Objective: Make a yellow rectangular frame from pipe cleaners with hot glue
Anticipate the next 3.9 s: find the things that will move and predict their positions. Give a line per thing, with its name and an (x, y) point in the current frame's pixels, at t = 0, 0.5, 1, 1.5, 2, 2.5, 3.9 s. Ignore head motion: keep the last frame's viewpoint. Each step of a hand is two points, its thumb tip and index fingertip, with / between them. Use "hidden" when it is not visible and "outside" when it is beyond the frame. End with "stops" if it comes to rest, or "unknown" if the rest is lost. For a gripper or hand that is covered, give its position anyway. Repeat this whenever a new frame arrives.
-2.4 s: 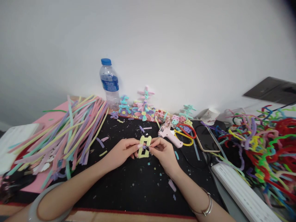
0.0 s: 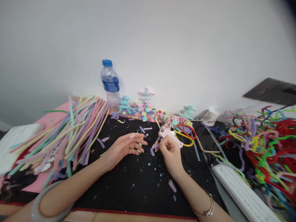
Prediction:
short purple pipe cleaner piece: (153, 149) (147, 151) (145, 162) (144, 162) (145, 157) (144, 153) (144, 151)
left hand: (136, 136)/(145, 137) (146, 154)/(142, 160) (146, 166)/(144, 168) (147, 163)/(142, 164) (146, 158)/(145, 152) (145, 152)/(143, 147) (143, 153)/(146, 153)
right hand: (159, 140)/(161, 148) (154, 147)/(153, 153) (149, 153)/(151, 159) (148, 154)/(150, 161) (149, 151)/(150, 159) (151, 149)/(145, 152) (150, 149)/(149, 157)

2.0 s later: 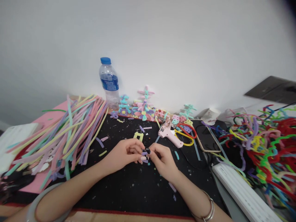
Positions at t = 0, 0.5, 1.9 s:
short purple pipe cleaner piece: (145, 157) (143, 152) (144, 150)
left hand: (145, 157)/(144, 152) (145, 151)/(142, 147) (143, 153)/(146, 152)
right hand: (149, 151)/(150, 159) (151, 149)/(145, 152) (150, 149)/(149, 156)

